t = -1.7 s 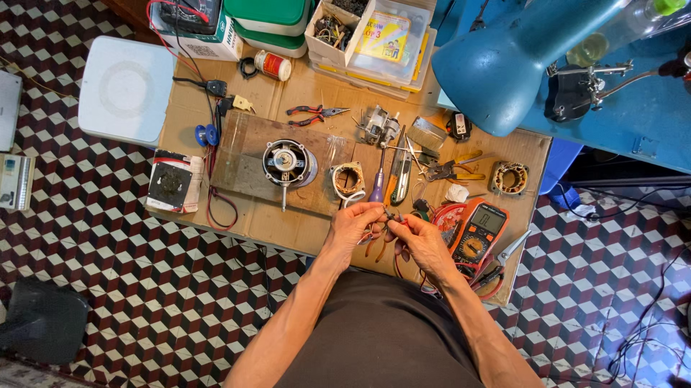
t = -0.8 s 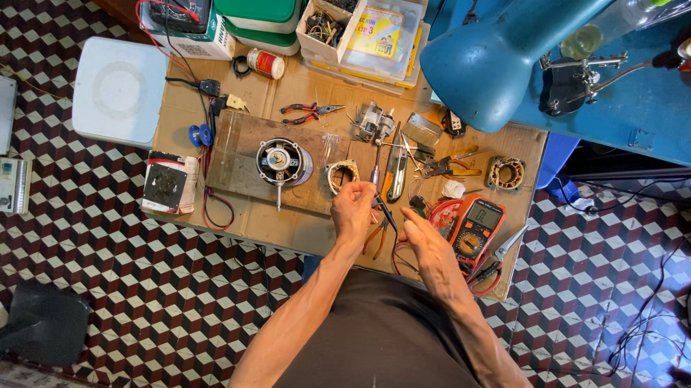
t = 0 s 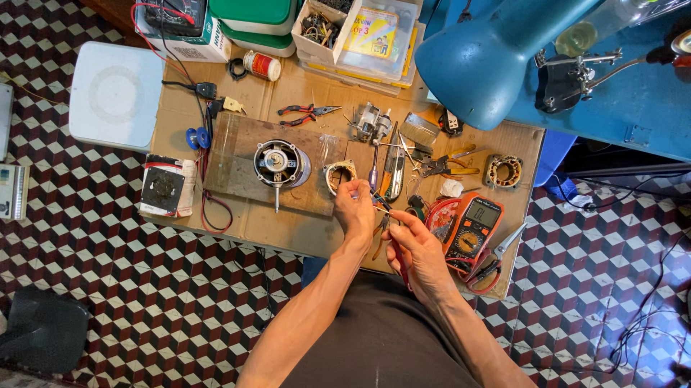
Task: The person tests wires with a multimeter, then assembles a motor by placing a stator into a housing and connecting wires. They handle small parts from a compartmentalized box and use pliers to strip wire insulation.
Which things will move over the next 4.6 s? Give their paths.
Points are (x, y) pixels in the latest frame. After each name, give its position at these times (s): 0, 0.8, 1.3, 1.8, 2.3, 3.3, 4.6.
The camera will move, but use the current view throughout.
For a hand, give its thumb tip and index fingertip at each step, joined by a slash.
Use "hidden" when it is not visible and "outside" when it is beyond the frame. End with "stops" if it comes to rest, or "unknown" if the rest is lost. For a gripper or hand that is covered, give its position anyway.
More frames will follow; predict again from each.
left hand: (365, 182)/(363, 184) (365, 188)/(363, 191) (367, 191)/(365, 194) (364, 191)/(362, 194) (368, 184)/(365, 188) (379, 187)/(376, 191) (373, 183)/(369, 187)
right hand: (397, 228)/(391, 212) (399, 223)/(391, 214) (397, 221)/(387, 213) (397, 222)/(387, 215) (385, 242)/(376, 235) (404, 225)/(396, 213) (407, 228)/(398, 220)

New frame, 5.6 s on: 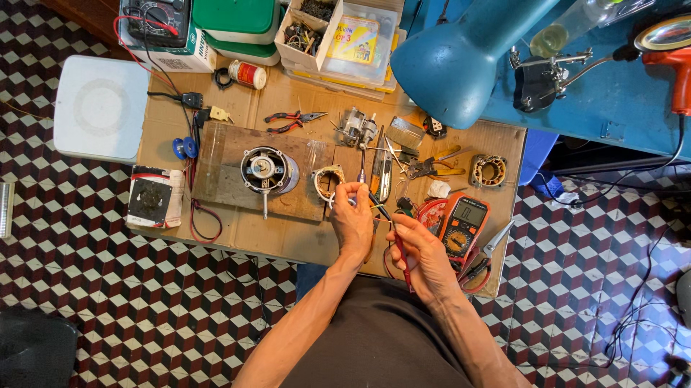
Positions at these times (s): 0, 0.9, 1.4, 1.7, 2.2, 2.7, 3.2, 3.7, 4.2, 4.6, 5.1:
black multimeter probe: (381, 209) (384, 217) (382, 218) (381, 219) (381, 224) stops
left hand: (363, 186)/(358, 189) (375, 193)/(370, 196) (373, 194)/(368, 196) (373, 196)/(369, 198) (373, 199)/(368, 201) stops

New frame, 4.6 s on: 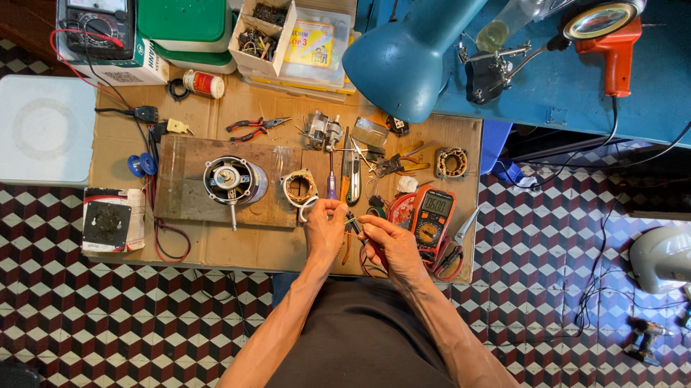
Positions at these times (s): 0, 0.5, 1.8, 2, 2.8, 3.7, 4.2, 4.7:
left hand: (343, 204)/(339, 207) (344, 205)/(339, 207) (343, 200)/(339, 203) (343, 201)/(340, 203) (341, 202)/(338, 205) (342, 200)/(337, 202) (333, 194)/(331, 198) (330, 195)/(326, 197)

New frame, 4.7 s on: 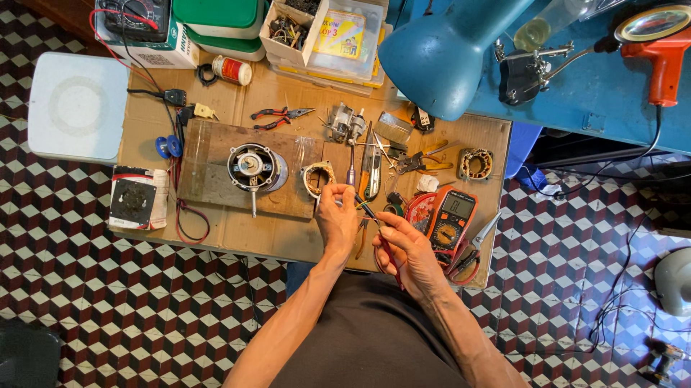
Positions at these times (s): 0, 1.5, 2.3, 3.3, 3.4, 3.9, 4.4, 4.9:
red multimeter probe: (392, 261) (394, 259) (403, 256) stops
black multimeter probe: (367, 209) (366, 213) (375, 222) (370, 216) stops
right hand: (388, 230)/(378, 217) (388, 229)/(378, 220) (400, 225)/(392, 214) stops

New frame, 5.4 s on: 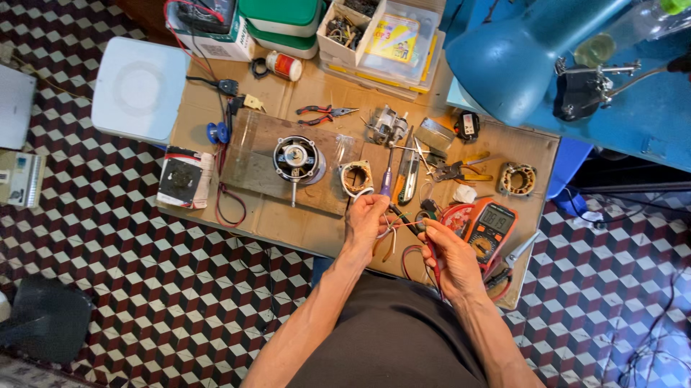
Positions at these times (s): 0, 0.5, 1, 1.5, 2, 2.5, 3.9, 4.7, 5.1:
white cable with colored wire ends: (367, 209) (368, 208) (368, 208) (369, 209) (368, 210) (369, 209) (380, 212) (364, 210) (341, 216)
red multimeter probe: (434, 261) (433, 259) (431, 258) (431, 258) (432, 258) (432, 257) (411, 205) stops
black multimeter probe: (403, 218) (404, 219) (404, 219) (404, 220) (403, 220) (403, 219) (387, 206) stops
left hand: (385, 198)/(383, 201) (387, 200)/(385, 201) (387, 199)/(385, 201) (387, 199)/(386, 202) (385, 200)/(384, 201) (385, 198)/(384, 199) (372, 205)/(369, 195) (361, 240)/(379, 237) (336, 255)/(347, 252)
right hand: (434, 231)/(426, 221) (433, 229)/(426, 220) (432, 228)/(425, 220) (432, 228)/(425, 220) (433, 228)/(425, 220) (436, 226)/(428, 218) (425, 215)/(415, 218) (387, 246)/(378, 243) (358, 255)/(353, 253)

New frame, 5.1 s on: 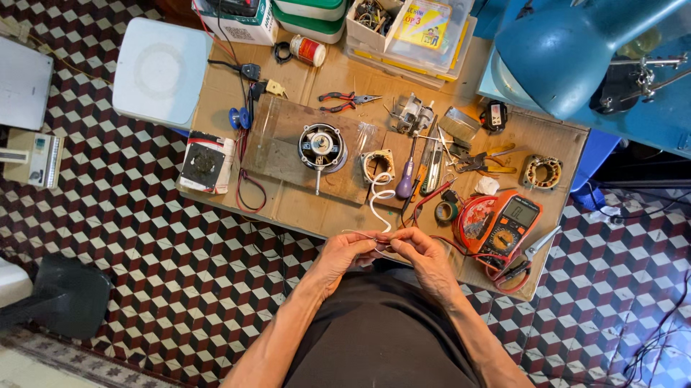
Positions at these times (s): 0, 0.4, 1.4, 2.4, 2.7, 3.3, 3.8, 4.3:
motor stator with copper windings: (378, 166) (378, 166) (378, 166) (378, 166) (378, 166) (375, 168) (387, 177) (319, 135)
white cable with colored wire ends: (379, 202) (366, 204) (358, 210) (369, 203) (369, 213) (358, 241) (353, 208) hidden
left hand: (373, 241)/(383, 238) (350, 243)/(356, 245) (332, 250)/(341, 252) (363, 197)/(369, 210) (365, 202)/(370, 205) (355, 221)/(352, 218) (278, 200)/(280, 199) (271, 128)/(273, 105)
right hand: (397, 242)/(390, 240) (381, 242)/(374, 238) (351, 265)/(345, 257) (372, 236)/(365, 241) (394, 203)/(401, 204) (346, 164)/(395, 149) (352, 165)/(392, 157) (279, 122)/(330, 99)

